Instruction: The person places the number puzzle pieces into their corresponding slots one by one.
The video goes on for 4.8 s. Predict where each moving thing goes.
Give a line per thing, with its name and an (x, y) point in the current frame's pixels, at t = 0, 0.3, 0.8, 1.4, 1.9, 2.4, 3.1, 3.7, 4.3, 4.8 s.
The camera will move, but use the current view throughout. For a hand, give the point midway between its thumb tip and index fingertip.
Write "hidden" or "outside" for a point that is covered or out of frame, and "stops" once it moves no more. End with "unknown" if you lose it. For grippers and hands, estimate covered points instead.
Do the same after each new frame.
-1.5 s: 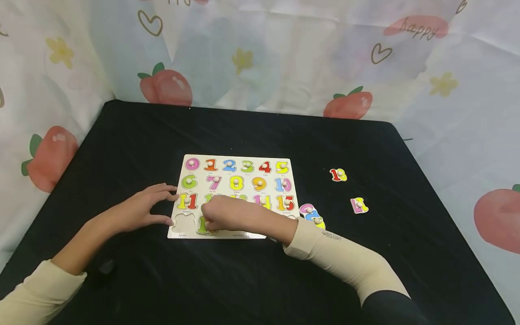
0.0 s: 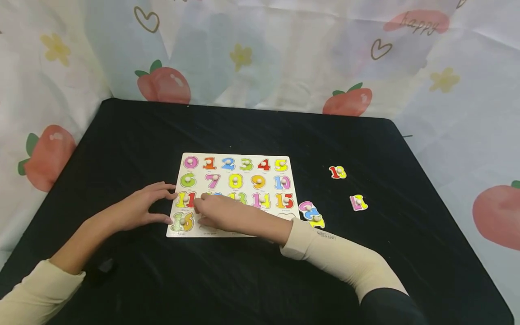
yellow and pink number 17 piece: (358, 202) (358, 202) (358, 202) (358, 202) (358, 203) (354, 203) (323, 195) (282, 204) (248, 213) (223, 223)
right hand: (208, 218) (226, 211) (263, 201) (338, 190) (365, 201) (361, 204) (334, 195) (294, 202) (258, 208) (230, 215)

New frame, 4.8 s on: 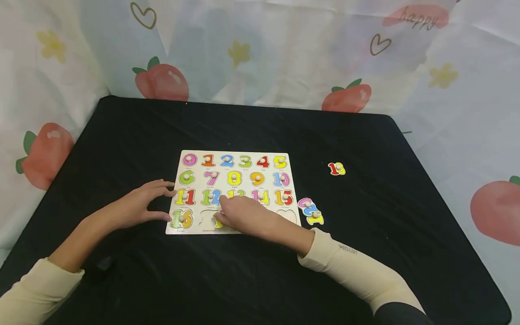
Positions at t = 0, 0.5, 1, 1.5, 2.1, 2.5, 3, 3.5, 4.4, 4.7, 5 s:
yellow and pink number 17 piece: (222, 220) (212, 219) stops
red and yellow number 18 piece: (336, 168) (336, 168) (336, 168) (336, 168) (336, 168) (336, 168) (336, 168) (336, 168) (336, 170) (324, 170) (304, 177)
blue and pink number 20 piece: (307, 207) (307, 207) (307, 207) (307, 207) (307, 207) (307, 207) (307, 206) (310, 197) stops
right hand: (230, 213) (222, 215) (218, 215) (222, 214) (260, 199) (295, 193) (314, 205) (320, 196) (345, 167) (334, 169) (313, 177)

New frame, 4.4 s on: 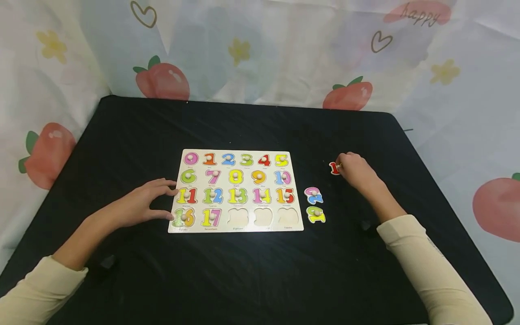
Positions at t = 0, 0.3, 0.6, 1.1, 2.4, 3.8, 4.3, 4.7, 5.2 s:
red and yellow number 18 piece: (337, 168) (325, 169) (305, 176) (267, 201) (238, 216) stops
yellow and green number 19 piece: (316, 215) (316, 215) (316, 215) hidden hidden (292, 209) (266, 217) stops
right hand: (346, 165) (335, 167) (314, 176) (278, 201) (273, 207) (303, 209) (276, 220) (270, 218) (274, 214)

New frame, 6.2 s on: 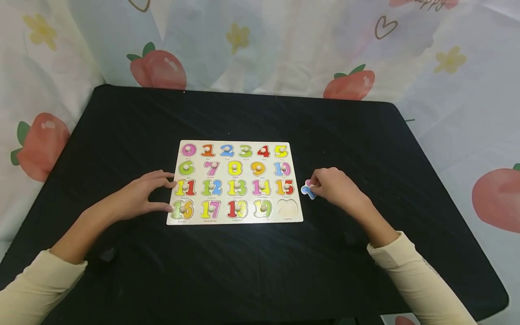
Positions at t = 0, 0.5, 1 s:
blue and pink number 20 piece: (310, 190) (295, 204) (286, 208)
right hand: (319, 187) (308, 204) (297, 209)

